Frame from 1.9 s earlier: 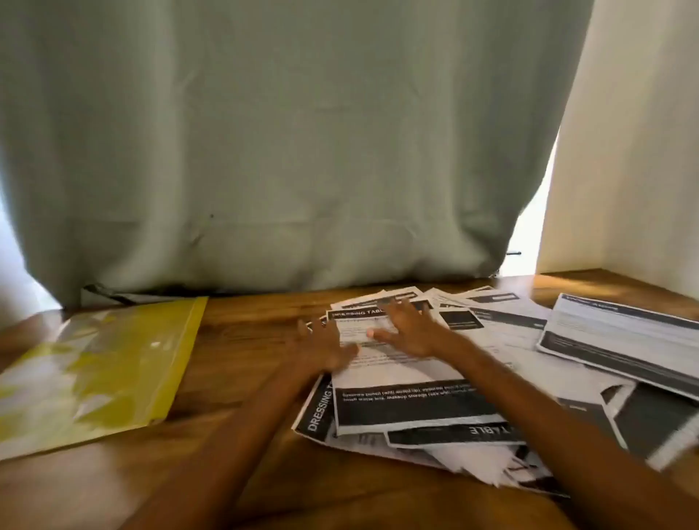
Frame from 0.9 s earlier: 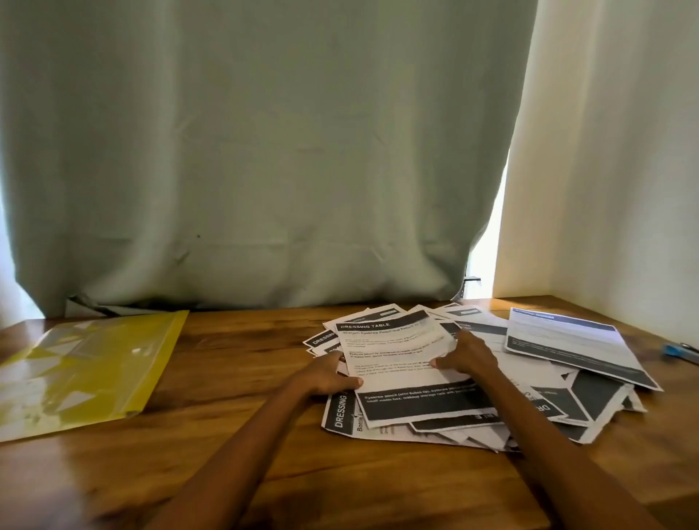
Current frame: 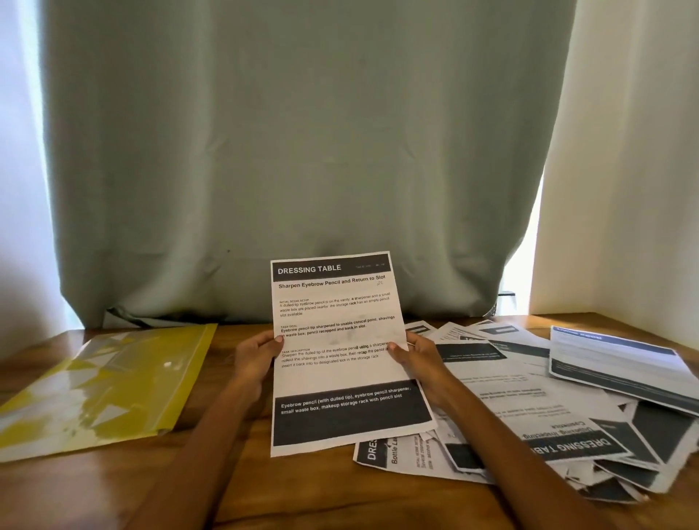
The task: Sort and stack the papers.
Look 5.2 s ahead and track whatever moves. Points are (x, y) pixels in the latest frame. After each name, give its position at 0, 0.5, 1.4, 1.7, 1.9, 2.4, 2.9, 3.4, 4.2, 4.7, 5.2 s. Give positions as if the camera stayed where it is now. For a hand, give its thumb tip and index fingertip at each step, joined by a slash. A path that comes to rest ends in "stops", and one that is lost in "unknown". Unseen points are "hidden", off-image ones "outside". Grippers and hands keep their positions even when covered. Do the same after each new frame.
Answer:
Dressing Table sheet about eyebrow pencil: (342, 350) (330, 377) (236, 398) (210, 397) (198, 398) (186, 401) (186, 401) (186, 401) (186, 401) (186, 401) (163, 398)
yellow plastic folder: (109, 385) (96, 389) outside outside outside outside stops
Dressing Table sheet with round stamps: (519, 399) (519, 399) (519, 399) (519, 399) (519, 399) (519, 399) (485, 400) (427, 351) (352, 406) (349, 405) (331, 404)
left hand: (280, 341)/(288, 336) (206, 385)/(211, 380) (89, 426)/(101, 416) (63, 435)/(77, 427) (76, 427)/(77, 421) (269, 373)/(260, 368) (414, 387)/(410, 385) (393, 363)/(387, 364) (271, 346)/(272, 336) (268, 343)/(261, 335) (255, 403)/(240, 378)
right hand: (385, 346)/(385, 337) (369, 355)/(376, 335) (252, 395)/(257, 381) (217, 406)/(229, 395) (204, 407)/(219, 396) (352, 357)/(356, 346) (490, 381)/(548, 356) (457, 351)/(470, 343) (393, 349)/(404, 328) (397, 357)/(398, 347) (384, 349)/(384, 332)

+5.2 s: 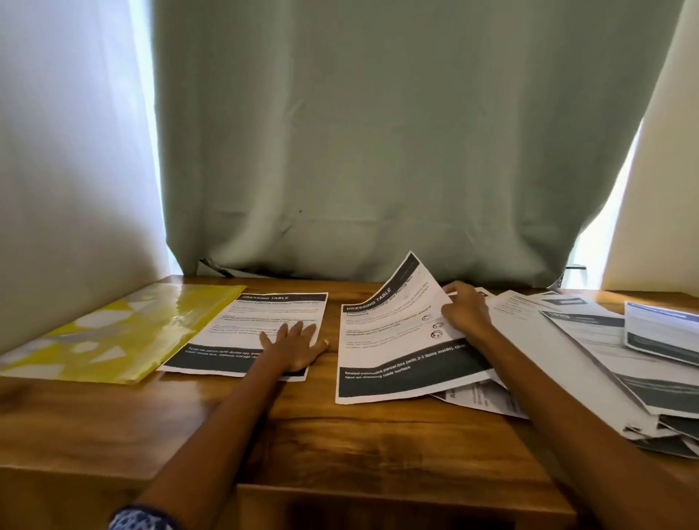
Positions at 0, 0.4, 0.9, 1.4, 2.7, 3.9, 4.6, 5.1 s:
Dressing Table sheet about eyebrow pencil: (253, 330) (239, 331) (223, 332) (211, 330) (238, 333) stops
Dressing Table sheet with round stamps: (402, 339) (353, 336) (337, 343) (323, 332) stops
mostly blank white sheet with small text: (557, 355) (557, 355) (557, 355) (557, 355) (546, 352) (407, 304) (439, 329) (416, 310)
left hand: (327, 341)/(313, 321) (300, 336)/(293, 321) (306, 339)/(287, 318) (276, 341)/(271, 322) (387, 319)/(380, 311) (365, 311)/(361, 298) (375, 337)/(366, 328) (307, 332)/(293, 309)
right hand: (445, 304)/(446, 290) (394, 294)/(396, 281) (339, 347)/(346, 331) (324, 339)/(333, 326) (448, 334)/(463, 327) (460, 294)/(467, 295) (487, 320)/(493, 312) (469, 304)/(474, 299)

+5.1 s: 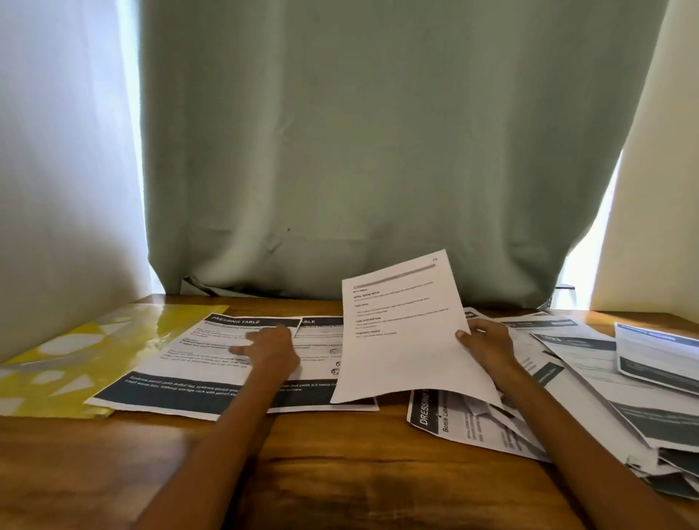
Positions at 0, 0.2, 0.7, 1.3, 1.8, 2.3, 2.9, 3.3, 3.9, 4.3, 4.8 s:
Dressing Table sheet about eyebrow pencil: (213, 361) (208, 359) (176, 360) (166, 362) (130, 361) stops
mostly blank white sheet with small text: (406, 337) (363, 348) (298, 358) (281, 362) (304, 365) (275, 359) (275, 359) (275, 359) (275, 359) (275, 361) (252, 362)
Change Bed Sheets printed sheet: (557, 388) (557, 388) (557, 388) (557, 388) (557, 388) (477, 371) (419, 379) (415, 384) (411, 363) (424, 362) (380, 344)
left hand: (294, 357)/(279, 332) (277, 358)/(262, 352) (247, 360)/(243, 344) (257, 352)/(233, 349) (302, 339)/(291, 330) (387, 329)/(388, 344) (334, 327)/(334, 315) (331, 325)/(332, 316) (344, 335)/(340, 328) (343, 371)/(327, 345) (319, 362)/(300, 337)
right hand: (461, 328)/(465, 322) (421, 330)/(427, 322) (346, 333)/(352, 323) (297, 364)/(309, 352) (379, 354)/(390, 334) (415, 325)/(421, 334) (432, 314)/(443, 303) (423, 327)/(424, 324) (451, 344)/(451, 321) (464, 327)/(463, 305) (413, 290)/(411, 274)

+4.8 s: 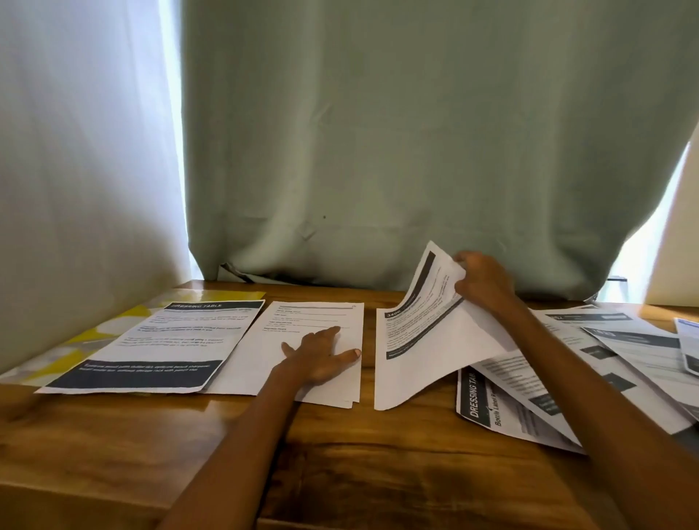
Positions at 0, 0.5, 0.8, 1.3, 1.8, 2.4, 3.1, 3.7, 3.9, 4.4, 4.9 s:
Change Bed Sheets printed sheet: (431, 333) (392, 326) (376, 364) (367, 370) (425, 373) (425, 373) (425, 373) (425, 373) (425, 373) (425, 373) hidden
sheet 2945 about emptying a suitcase: hidden hidden (552, 380) (552, 380) (577, 376) (572, 378) (494, 351) (478, 350) (463, 343) (398, 328) (369, 346)
left hand: (360, 350)/(339, 324) (342, 339)/(318, 317) (340, 344)/(318, 325) (342, 353)/(317, 333) (403, 334)/(394, 325) (445, 322)/(448, 338) (393, 311)/(400, 304) (353, 331)/(348, 326) (345, 352)/(339, 341) (334, 330)/(318, 315) (329, 328)/(314, 316)
right hand: (458, 279)/(455, 262) (419, 285)/(410, 266) (406, 331)/(406, 306) (364, 359)/(375, 350) (459, 355)/(467, 347) (449, 326)/(456, 324) (486, 294)/(495, 286) (510, 326)/(501, 315) (504, 317)/(497, 310) (444, 296)/(436, 293) (394, 322)/(399, 302)

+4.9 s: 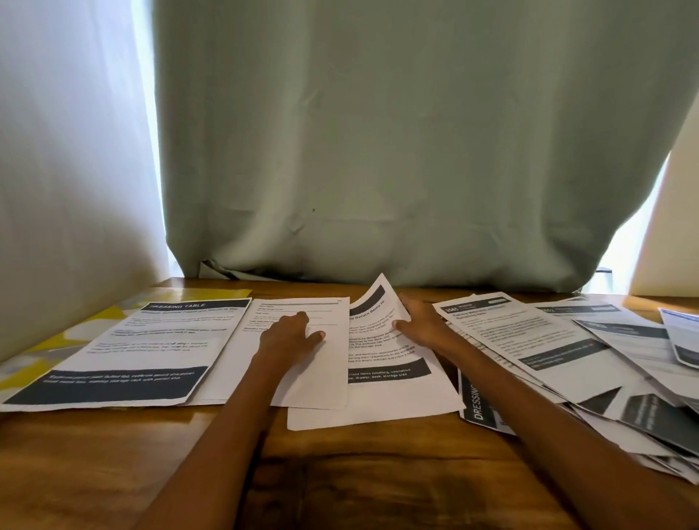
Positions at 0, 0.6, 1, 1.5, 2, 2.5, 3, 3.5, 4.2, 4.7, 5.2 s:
sheet 2945 about emptying a suitcase: (382, 355) (453, 398) (453, 398) (453, 398) (453, 398) (453, 398) hidden hidden hidden hidden hidden
sheet 3565 about medication: (535, 344) (545, 343) (488, 329) (455, 329) (468, 343) (427, 333) (404, 360) (463, 400) stops
printed sheet with two thin dark bars: hidden hidden (563, 339) (563, 339) (563, 339) (563, 339) (563, 339) (557, 346) (521, 344) (452, 329) (450, 330)
left hand: (322, 328)/(305, 314) (375, 323)/(366, 317) (422, 303)/(419, 310) (390, 324)/(390, 310) (373, 319)/(367, 307) (307, 331)/(289, 311) (306, 335)/(290, 313) (333, 330)/(326, 320) (429, 310)/(425, 315) (390, 317)/(387, 307) (384, 319)/(378, 304)
right hand: (390, 320)/(394, 298) (467, 340)/(475, 337) (440, 301)/(444, 271) (471, 297)/(480, 289) (469, 308)/(468, 300) (448, 295)/(445, 288) (409, 317)/(413, 297) (468, 338)/(478, 333) (438, 318)/(437, 306) (480, 296)/(485, 289) (479, 300)/(482, 300)

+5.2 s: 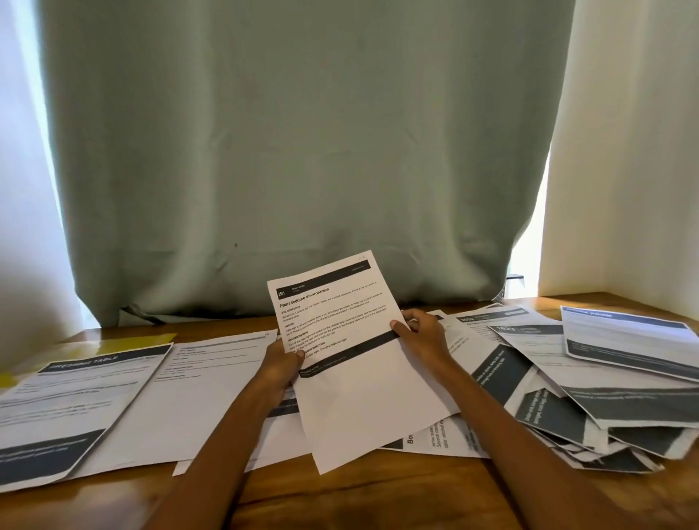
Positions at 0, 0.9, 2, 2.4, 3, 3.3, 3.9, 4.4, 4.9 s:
Dressing Table sheet about eyebrow pencil: (60, 407) (60, 407) (60, 407) (60, 407) (60, 407) (60, 407) (7, 424) outside (12, 422)
printed sheet with two thin dark bars: (352, 355) (301, 378) (267, 425) stops
Dressing Table sheet about curling iron: (481, 355) (481, 355) (454, 361) (411, 361) (352, 357) (342, 367) (282, 361) (198, 387) (192, 392)
left hand: (305, 349)/(300, 334) (227, 363)/(225, 349) (333, 365)/(330, 355) (335, 327)/(337, 329) (283, 342)/(289, 330) (270, 342)/(276, 332) (141, 367)/(142, 357) (163, 395)/(158, 390) (211, 372)/(211, 362)
right hand: (394, 319)/(399, 319) (346, 298)/(346, 296) (377, 358)/(384, 342) (351, 336)/(353, 326) (405, 313)/(415, 306) (387, 337)/(390, 329) (322, 340)/(318, 334) (229, 346)/(234, 339) (375, 362)/(386, 348)

